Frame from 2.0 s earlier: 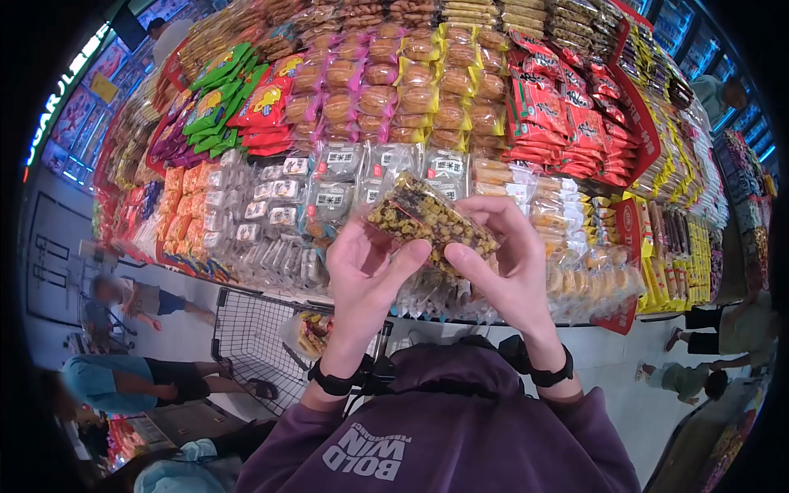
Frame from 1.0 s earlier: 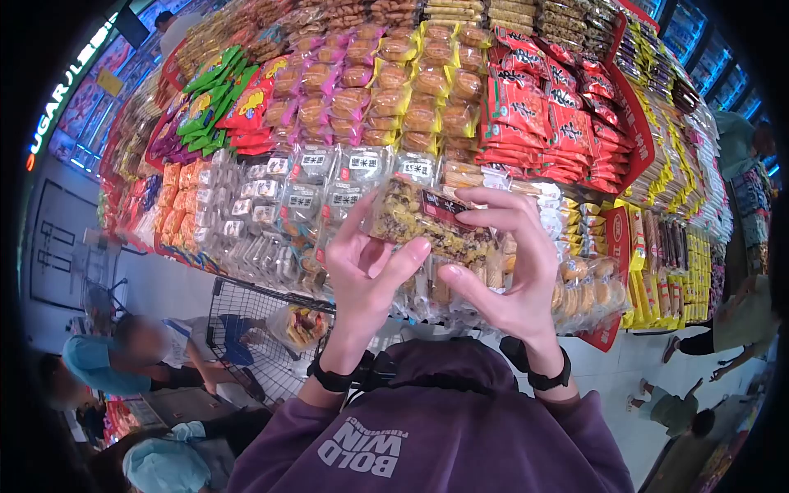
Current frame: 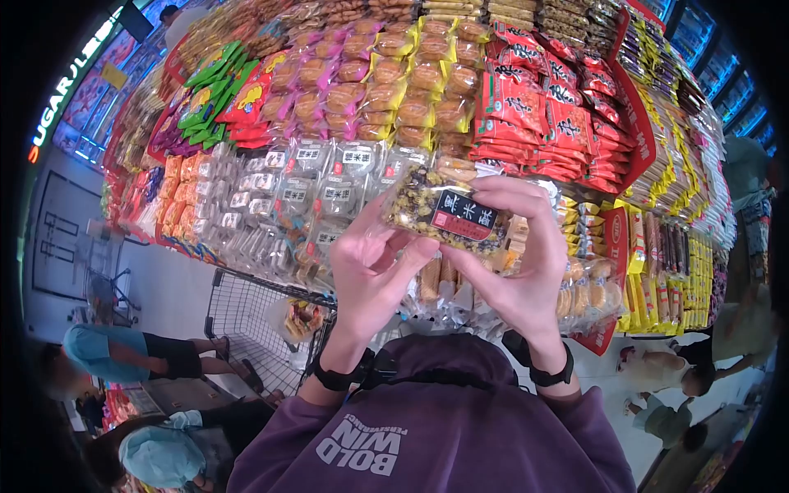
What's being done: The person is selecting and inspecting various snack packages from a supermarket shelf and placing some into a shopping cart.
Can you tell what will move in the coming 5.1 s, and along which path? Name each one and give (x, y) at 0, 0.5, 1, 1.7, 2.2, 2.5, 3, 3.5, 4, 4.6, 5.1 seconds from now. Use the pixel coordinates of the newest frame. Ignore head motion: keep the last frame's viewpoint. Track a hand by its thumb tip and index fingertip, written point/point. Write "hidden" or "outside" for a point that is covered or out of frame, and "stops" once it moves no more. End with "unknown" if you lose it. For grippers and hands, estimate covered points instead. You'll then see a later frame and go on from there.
black rice crisp bar in clear wrapper: (449, 213) (434, 211) (432, 215) (425, 219) (440, 242) (536, 93) outside outside outside outside hidden
left hand: (439, 247)/(410, 183) (427, 245)/(401, 190) (420, 247)/(388, 184) (411, 247)/(384, 182) (430, 271)/(402, 206) (408, 248)/(397, 205) (368, 247)/(361, 216) (358, 241)/(351, 214) (364, 242)/(358, 215) (348, 255)/(343, 230) (278, 278)/(271, 271)
right hand: (455, 246)/(482, 200) (451, 239)/(464, 200) (442, 248)/(460, 185) (434, 260)/(453, 201) (463, 273)/(470, 217) (573, 126)/(568, 71) outside outside outside outside (437, 303)/(408, 291)

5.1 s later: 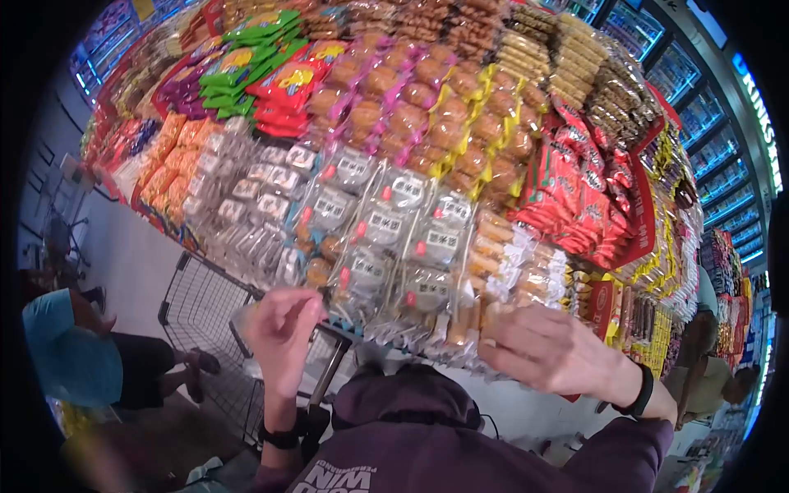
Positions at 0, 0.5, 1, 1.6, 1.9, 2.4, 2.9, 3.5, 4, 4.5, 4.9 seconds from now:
round yellow pastry in clear wrapper: hidden hidden hidden hidden hidden (248, 325) (214, 321) (186, 309) (187, 299) (194, 286) (198, 265)
wire shopping cart: (237, 339) (237, 339) (225, 338) (224, 319) (225, 320) (235, 337) (209, 319) (179, 316) (176, 310) (142, 293) (142, 293)
left hand: (315, 305)/(310, 295) (243, 291)/(243, 284) (278, 330)/(275, 329) (297, 322)/(294, 317) (288, 324)/(283, 326) (235, 318)/(246, 323) (202, 320)/(217, 311) (183, 319)/(177, 304) (186, 310)/(178, 296) (194, 293)/(187, 262) (194, 274)/(192, 255)
right hand: (507, 358)/(490, 347) (326, 387)/(316, 378) (319, 388)/(320, 376) (319, 387)/(321, 375) (320, 387)/(319, 376) (321, 383)/(317, 376) (289, 370)/(287, 363) (247, 348)/(248, 343) (238, 341)/(243, 337) (190, 272)/(196, 264) (195, 268)/(210, 242)

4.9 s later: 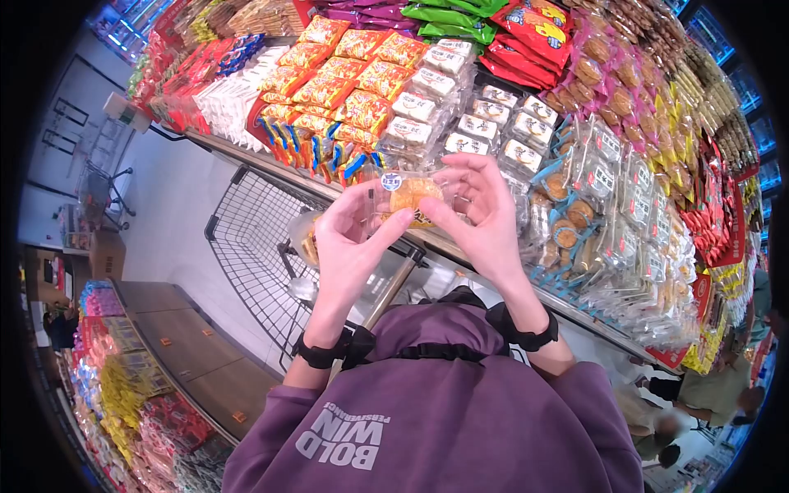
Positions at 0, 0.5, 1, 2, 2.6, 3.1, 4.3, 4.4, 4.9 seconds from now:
round yellow pastry in clear wrapper: (415, 200) (416, 225) (418, 215) (336, 279) (315, 240) hidden hidden hidden hidden
clear bag of swirl cookies with red label: hidden hidden hidden hidden hidden hidden (315, 241) (311, 239) (327, 252)
wire shopping cart: (284, 253) (284, 253) (284, 253) (295, 256) (296, 240) (282, 233) stops
left hand: (405, 214)/(390, 181) (409, 243)/(397, 204) (410, 231)/(392, 191) (329, 275)/(333, 281) (318, 238)/(319, 247) (332, 245)/(330, 244) (319, 233)/(314, 245) (313, 233)/(312, 246) (304, 262)/(317, 256)
right hand: (423, 206)/(444, 164) (439, 234)/(433, 206) (420, 235)/(433, 179) (393, 289)/(392, 278) (393, 294)/(391, 282) (385, 294)/(385, 280) (378, 293)/(379, 279) (379, 293)/(379, 279) (343, 253)/(333, 244)

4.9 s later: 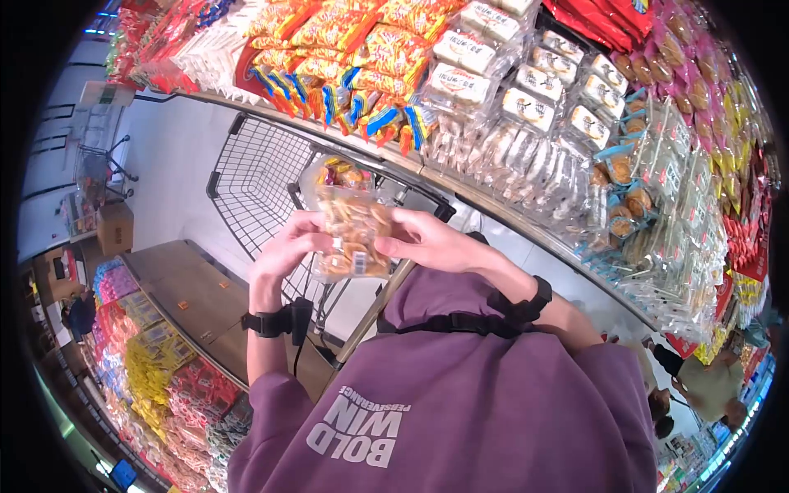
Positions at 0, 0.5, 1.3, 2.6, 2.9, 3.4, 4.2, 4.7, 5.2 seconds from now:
clear bag of swirl cookies with red label: (353, 234) (474, 167) (575, 126) (642, 118) (622, 140) (626, 131) (626, 90) (573, 120) (534, 122)
left hand: (326, 245)/(340, 234) (452, 215)/(444, 161) (516, 156)/(602, 151) (613, 143)/(604, 107) (587, 132)/(595, 83) (617, 154)/(602, 105) (617, 134)/(592, 61) (567, 125)/(553, 84) (532, 131)/(501, 75)
right hand: (376, 245)/(360, 224) (489, 193)/(485, 137) (607, 201)/(624, 145) (667, 141)/(673, 100) (646, 170)/(668, 129) (652, 120)/(664, 80) (623, 182)/(661, 107) (717, 155)/(728, 104) unknown

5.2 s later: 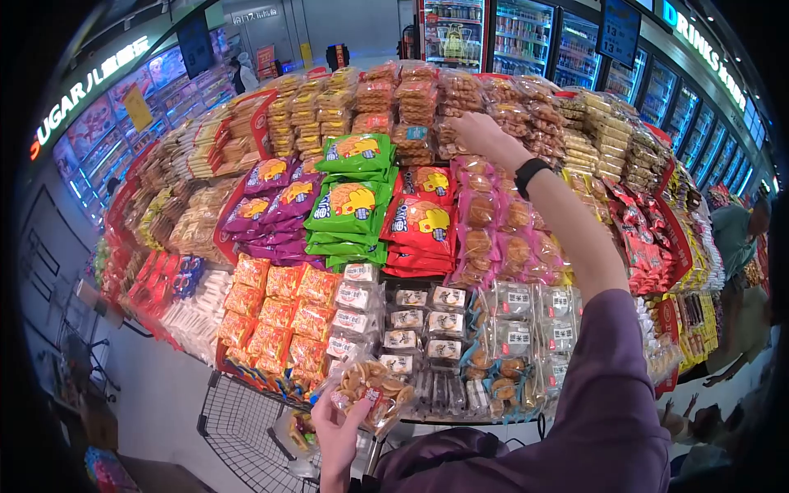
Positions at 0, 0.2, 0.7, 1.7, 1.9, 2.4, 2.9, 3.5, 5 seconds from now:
clear bag of swirl cookies with red label: (370, 393) (365, 390) (375, 378) (373, 371) (358, 353) (350, 318) (341, 347) (359, 382) (359, 354)
left hand: (366, 401)/(349, 374) (359, 398)/(343, 370) (377, 383)/(355, 356) (369, 374)/(350, 352) (349, 350)/(335, 338) (345, 343)/(338, 324) (314, 356)/(302, 328) (340, 401)/(321, 382) (349, 381)/(355, 361)
right hand: (462, 134)/(459, 129) (462, 127)/(457, 125) (452, 152)/(439, 124) (438, 121)/(448, 107) (390, 204)/(406, 190) (366, 352)/(355, 302) (352, 355)/(353, 318) (366, 386)/(354, 373) (378, 385)/(369, 344)

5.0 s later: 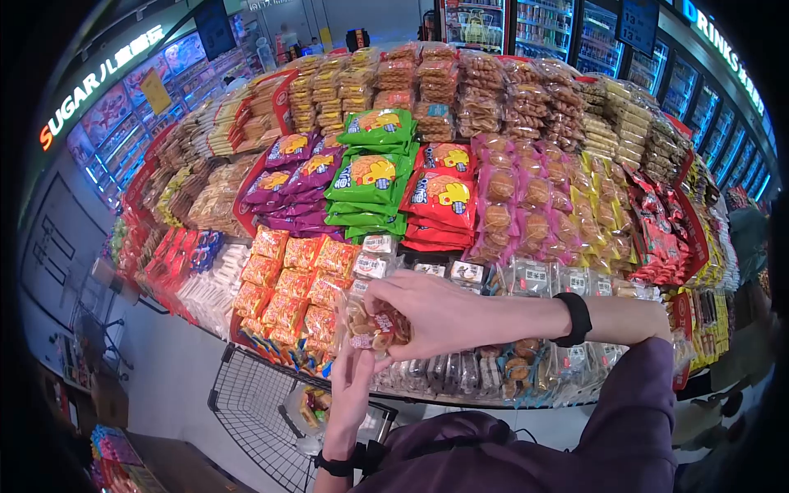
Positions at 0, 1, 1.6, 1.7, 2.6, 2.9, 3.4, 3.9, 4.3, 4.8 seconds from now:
clear bag of swirl cookies with red label: (374, 323) (479, 97) (480, 94) (480, 94) hidden hidden hidden hidden hidden hidden
left hand: (362, 347)/(369, 328) (364, 339)/(378, 323) (348, 324)/(367, 320) (349, 324)/(366, 320) (334, 336)/(354, 329) (316, 347)/(335, 340) (315, 365)/(332, 362) (326, 417)/(331, 412) (325, 440)/(327, 437) (372, 464)/(365, 453)
right hand: (391, 352)/(385, 308) (487, 99)/(476, 89) (470, 75)/(467, 56) (467, 76)/(467, 58) (428, 78)/(421, 63) (421, 90)/(409, 73) (419, 100)/(405, 91) (357, 144)/(353, 125) (376, 146)/(360, 125) (291, 166)/(291, 144)

